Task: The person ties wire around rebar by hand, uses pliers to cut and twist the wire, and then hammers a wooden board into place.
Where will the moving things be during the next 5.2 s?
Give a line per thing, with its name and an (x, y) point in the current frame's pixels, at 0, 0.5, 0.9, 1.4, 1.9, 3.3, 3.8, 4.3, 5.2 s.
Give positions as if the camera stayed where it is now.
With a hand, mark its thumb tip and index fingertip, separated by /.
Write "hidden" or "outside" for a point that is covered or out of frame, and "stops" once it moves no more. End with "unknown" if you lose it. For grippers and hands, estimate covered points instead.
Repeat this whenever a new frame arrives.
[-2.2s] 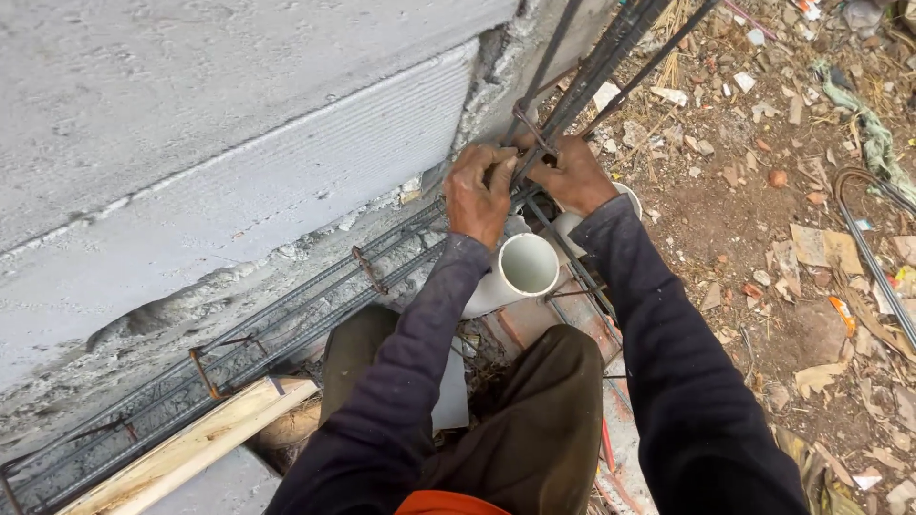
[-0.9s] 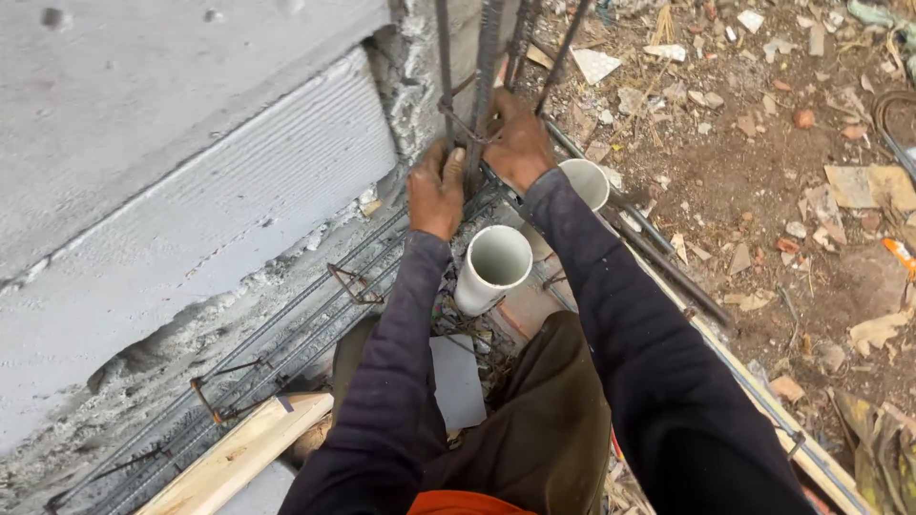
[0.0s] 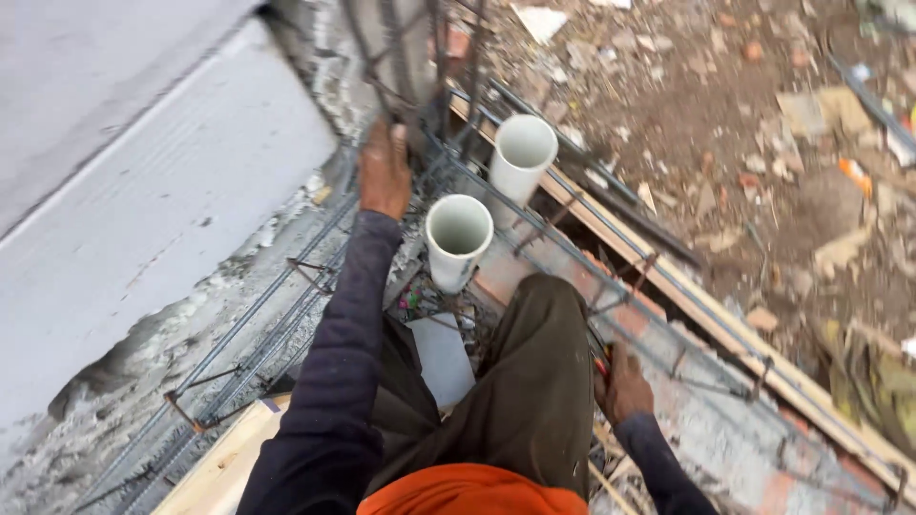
pliers with red and yellow handles: (600, 360) (661, 251) (473, 85) (481, 85) (485, 83) (471, 94) (488, 99) (452, 77) (470, 136)
left hand: (399, 126)/(384, 115) (387, 120)/(374, 107) (389, 122)/(381, 102) (386, 125)/(381, 104) (386, 126)/(377, 101) (393, 135)/(378, 104) (382, 131)/(380, 107) (373, 127)/(375, 104) (371, 129)/(372, 111)
right hand: (600, 378)/(612, 349) (659, 285)/(662, 295) (518, 87)/(492, 91) (525, 92)/(502, 82) (530, 107)/(511, 98) (512, 109)/(502, 62) (504, 78)/(535, 103) (494, 103)/(492, 59) (494, 119)/(516, 156)

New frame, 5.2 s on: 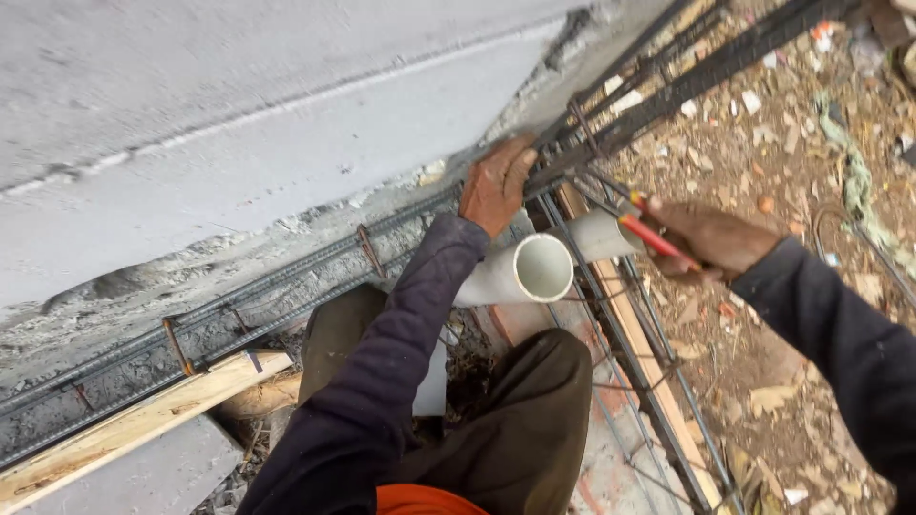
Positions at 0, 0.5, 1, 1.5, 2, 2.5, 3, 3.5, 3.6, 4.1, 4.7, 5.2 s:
pliers with red and yellow handles: (624, 209) (623, 187) (636, 180) (631, 196) (637, 182) (630, 193) (626, 204) (635, 191) (621, 209) (627, 204) (707, 294) outside
left hand: (529, 148)/(530, 129) (530, 150)/(533, 132) (534, 151)/(537, 129) (535, 152)/(533, 136) (534, 153)/(537, 137) (535, 156)/(537, 140) (535, 152)/(535, 131) (537, 155)/(535, 135) (536, 155)/(535, 134) (532, 153)/(531, 132) (535, 169)/(529, 142) (549, 165)/(536, 129)
right hand: (653, 206)/(646, 244) (654, 214)/(652, 204) (662, 209)/(696, 171) (670, 197)/(673, 238) (664, 203)/(684, 194) (649, 227)/(682, 191) (663, 205)/(659, 254) (661, 218)/(665, 216) (660, 218)/(645, 245) (675, 227)/(641, 228) (779, 379)/(746, 369) outside/(755, 502)

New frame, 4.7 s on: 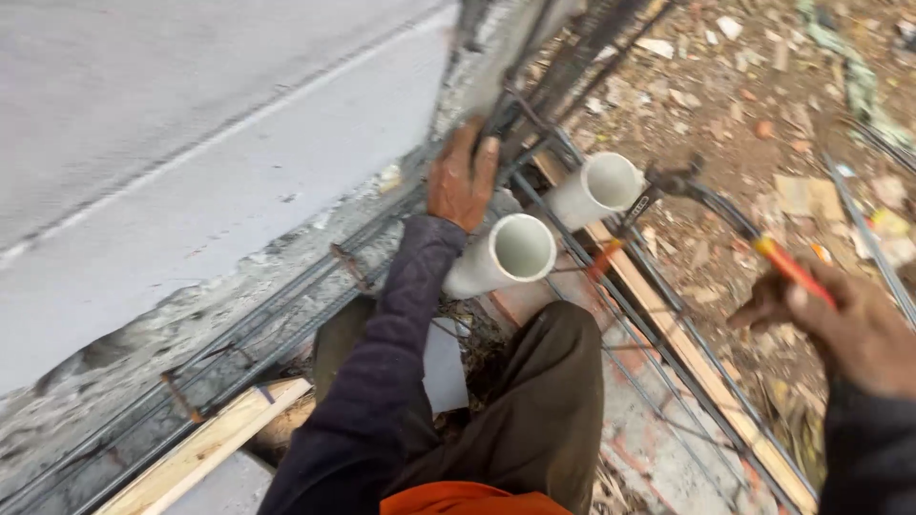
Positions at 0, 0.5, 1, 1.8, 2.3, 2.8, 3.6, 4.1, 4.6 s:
pliers with red and yellow handles: (701, 222) (894, 430) (728, 426) outside outside outside outside outside outside
long pale wooden board: (208, 446) (208, 446) (208, 446) (208, 446) outside outside outside outside (183, 364)
left hand: (489, 147)/(478, 121) (501, 139)/(480, 107) (507, 166)/(490, 137) (809, 56)/(784, 55) outside outside/(84, 452) outside outside/(157, 446) (334, 328)/(325, 269)
right hand: (797, 291)/(763, 288) (844, 463)/(801, 425) (721, 465)/(692, 451) outside outside outside outside outside outside

